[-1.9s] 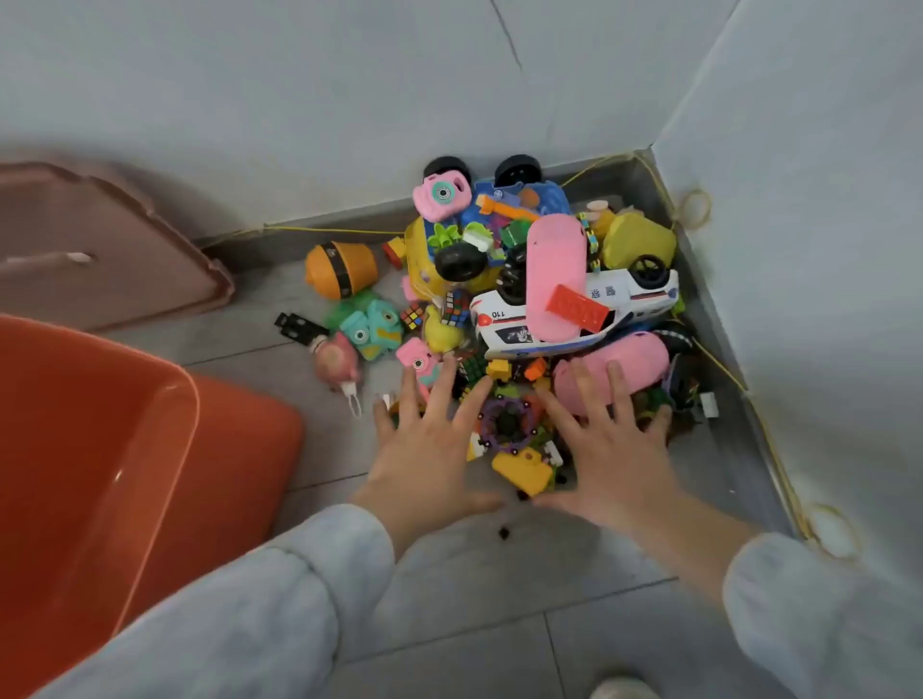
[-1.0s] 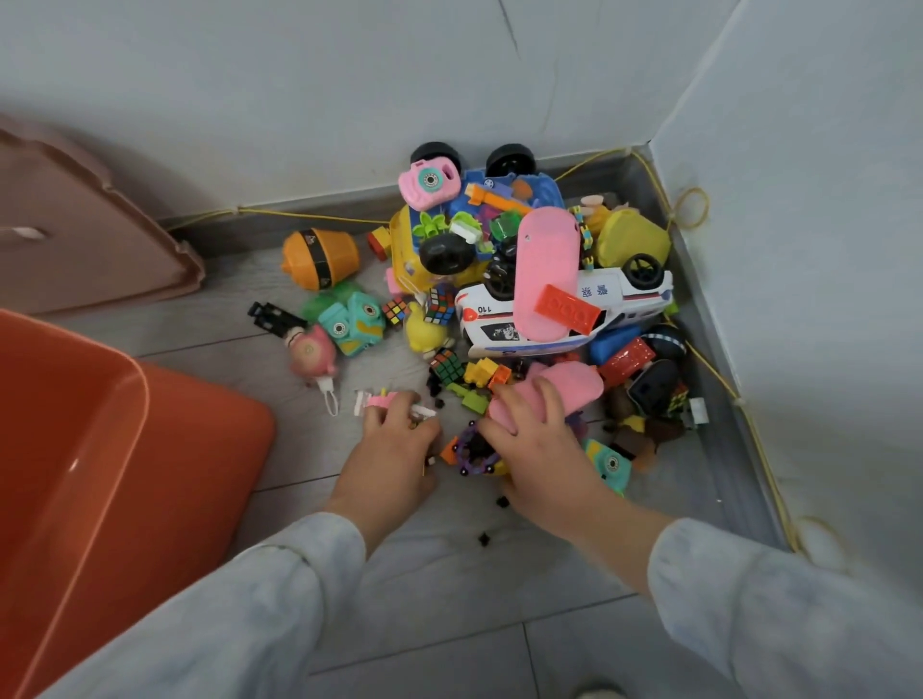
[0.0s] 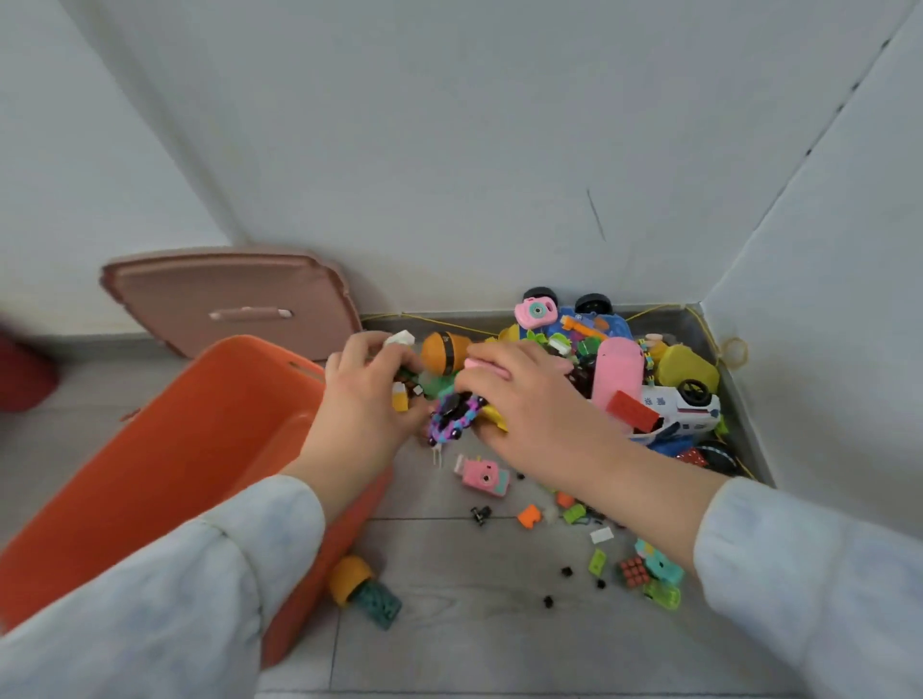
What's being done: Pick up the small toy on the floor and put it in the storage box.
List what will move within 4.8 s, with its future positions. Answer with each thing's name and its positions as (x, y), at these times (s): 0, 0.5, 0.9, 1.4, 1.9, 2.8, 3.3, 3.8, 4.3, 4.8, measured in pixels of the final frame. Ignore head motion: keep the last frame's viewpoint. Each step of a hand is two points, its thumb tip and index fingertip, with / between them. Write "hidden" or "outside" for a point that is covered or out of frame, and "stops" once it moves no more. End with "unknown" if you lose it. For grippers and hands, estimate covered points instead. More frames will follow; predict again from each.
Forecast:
handful of toys with pink board and purple ring: (464, 406) (247, 428) (266, 520) (271, 476) stops
handful of white and yellow toy pieces: (402, 378) (181, 476) (236, 566) hidden hidden hidden hidden hidden hidden hidden
handful of toys with green brick: hidden hidden hidden hidden hidden (564, 496) (537, 504) (501, 519) (471, 517) (481, 533)
handful of toys with pink camera: hidden hidden hidden hidden (600, 476) (600, 476) (579, 491) (567, 526) (549, 530) (544, 525)
left hand: (420, 404)/(413, 370) (190, 491)/(180, 462) (208, 531)/(195, 493) (339, 413)/(329, 362) (527, 472)/(520, 415) (574, 529)/(573, 445) (564, 550)/(547, 509) (498, 556)/(509, 544) (482, 554)/(483, 534) (518, 617)/(503, 514)
right hand: (483, 426)/(462, 385) (253, 440)/(211, 422) (225, 508)/(180, 469) (338, 427)/(322, 369) (582, 492)/(585, 424) (601, 539)/(616, 456) (572, 541)/(567, 462) (579, 540)/(564, 501) (554, 538)/(547, 511) (537, 562)/(530, 473)

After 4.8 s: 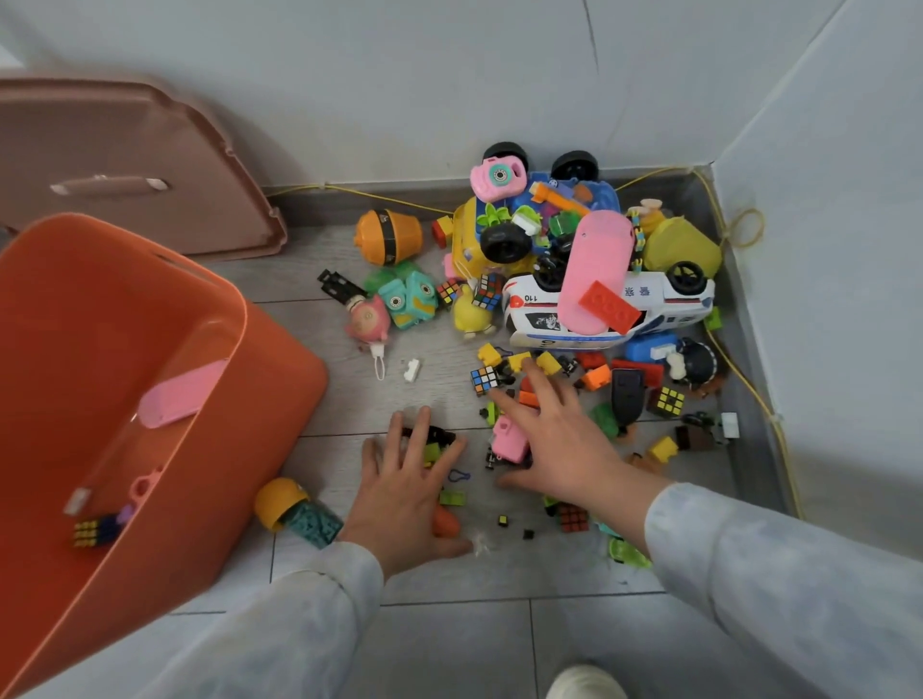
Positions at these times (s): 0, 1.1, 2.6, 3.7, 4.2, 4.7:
handful of toys with green brick: (434, 454) (417, 402) hidden (134, 457) stops
handful of toys with pink camera: (509, 440) (494, 387) (179, 445) stops
handful of toys with mini puzzle cube: (574, 516) (574, 516) (574, 516) (574, 516) (515, 515) (492, 507)
left hand: (473, 540)/(460, 433) (426, 417)/(412, 395) (69, 381)/(38, 333) (375, 561)/(349, 496) (429, 554)/(409, 474) (438, 595)/(434, 485)
right hand: (497, 484)/(492, 387) (494, 432)/(474, 369) (97, 415)/(77, 287) (554, 561)/(592, 458) (503, 585)/(512, 472) (523, 583)/(496, 469)

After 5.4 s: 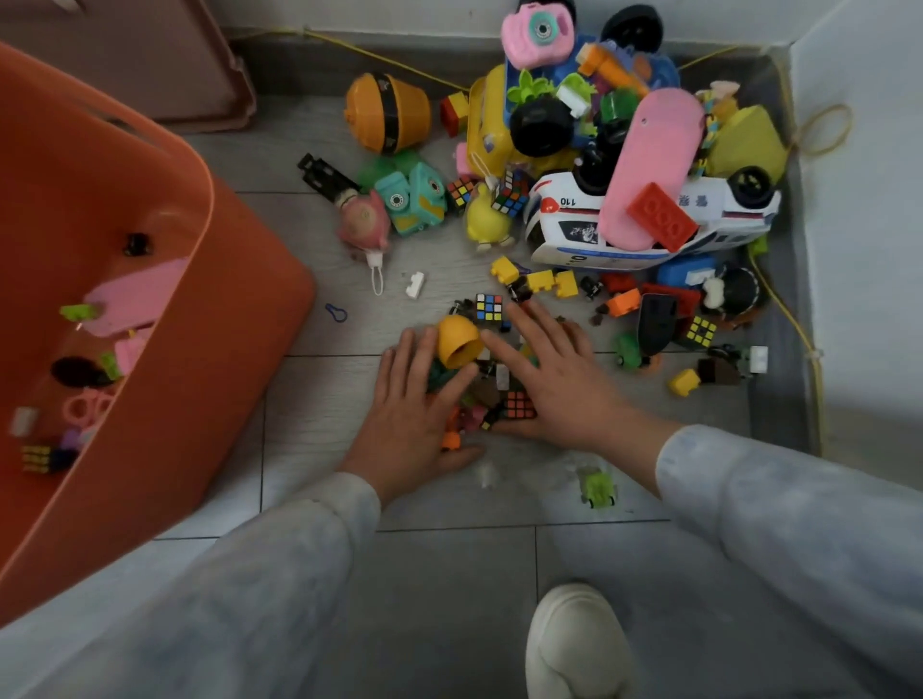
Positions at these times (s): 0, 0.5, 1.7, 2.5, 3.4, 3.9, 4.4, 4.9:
handful of toys with mini puzzle cube: (486, 393) (485, 384) (328, 246) outside outside hidden hidden hidden
handful of blue, orange and black toys: (663, 300) (663, 300) (663, 300) (663, 300) (663, 300) (670, 296) (555, 329) (545, 343)
left hand: (479, 447)/(470, 356) (462, 392)/(468, 364) (343, 285)/(317, 234) outside (451, 280)/(444, 204) (499, 363)/(473, 289) (549, 376)/(551, 279) (557, 364)/(545, 322)
right hand: (492, 424)/(485, 325) (496, 406)/(502, 356) (369, 237)/(386, 215) outside (510, 275)/(517, 212) (654, 316)/(727, 257) (579, 379)/(589, 293) (579, 365)/(594, 324)

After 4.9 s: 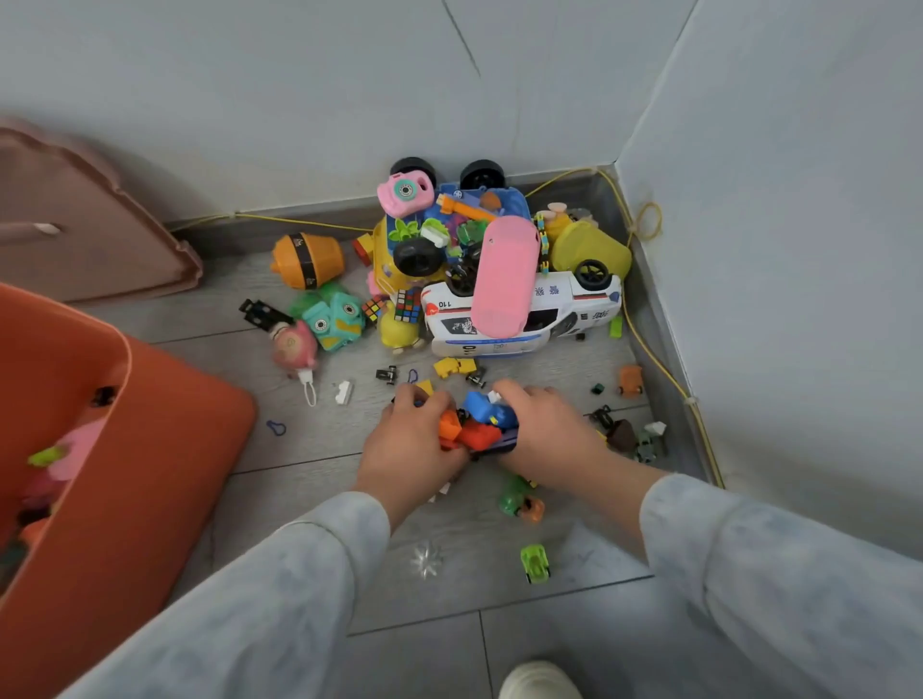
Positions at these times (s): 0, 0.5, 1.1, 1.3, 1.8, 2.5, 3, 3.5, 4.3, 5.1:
handful of blue, orange and black toys: (476, 424) (436, 374) (178, 305) (87, 324) (110, 390) stops
handful of red, green and white bricks: hidden (441, 460) (441, 460) (441, 460) (441, 460) (441, 460) (441, 460) (450, 462) (448, 424) (474, 421)
left hand: (465, 445)/(451, 409) (402, 409)/(386, 372) outside outside outside (282, 375)/(275, 314) (398, 587)/(385, 481) (451, 526)/(418, 442) (448, 453)/(436, 398) (382, 433)/(371, 425)
right hand: (486, 443)/(494, 404) (440, 413)/(452, 371) (87, 379)/(54, 297) outside outside (338, 387)/(339, 309) (522, 620)/(480, 495) (470, 514)/(436, 424) (455, 450)/(448, 387) (448, 457)/(460, 440)

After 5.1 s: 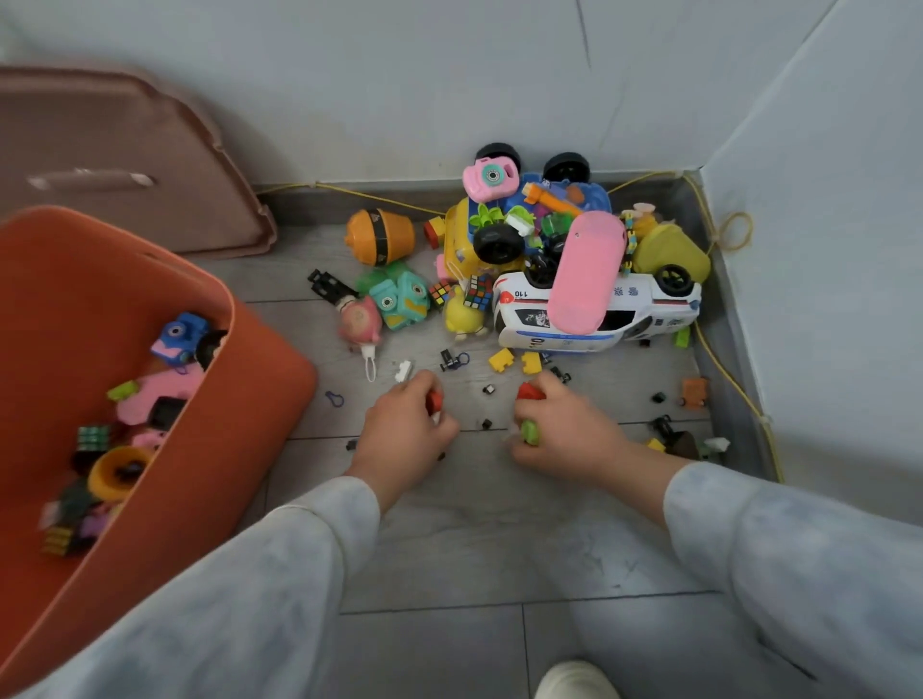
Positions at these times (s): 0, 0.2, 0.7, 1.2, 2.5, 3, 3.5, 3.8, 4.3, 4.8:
handful of red, green and white bricks: (529, 414) (518, 392) (430, 274) outside hidden (151, 391) hidden hidden hidden hidden
handful of brown, yellow and black pieces: (675, 442) hidden hidden hidden hidden hidden (649, 450) (609, 451) (583, 445) (513, 446)
left hand: (444, 415)/(435, 406) (421, 400)/(413, 388) (296, 331)/(257, 308) outside (168, 331)/(194, 243) (407, 452)/(398, 372) (426, 470)/(403, 407) (432, 488)/(406, 428) (492, 502)/(491, 428) (486, 504)/(496, 443)
right hand: (508, 446)/(520, 431) (502, 422)/(511, 411) (386, 322)/(391, 302) outside (272, 240)/(276, 236) (534, 403)/(539, 332) (614, 438)/(661, 382) (578, 449)/(603, 412) (628, 453)/(665, 411) (510, 476)/(528, 404)

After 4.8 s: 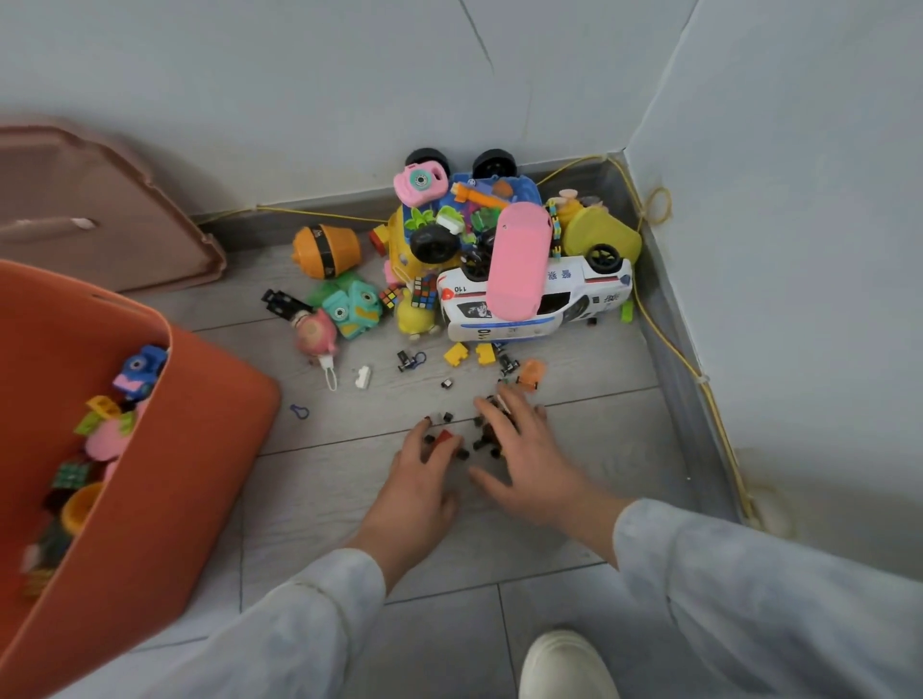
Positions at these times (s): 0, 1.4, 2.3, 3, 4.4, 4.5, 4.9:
handful of brown, yellow and black pieces: (473, 435) (462, 420) (464, 429) (465, 442) outside outside outside
left hand: (451, 493)/(455, 434) (442, 425)/(404, 340) (476, 446)/(465, 373) (455, 449)/(452, 429) outside outside outside
right hand: (470, 463)/(481, 394) (455, 421)/(465, 367) (473, 452)/(468, 396) (480, 462)/(473, 439) outside outside (14, 390)/outside

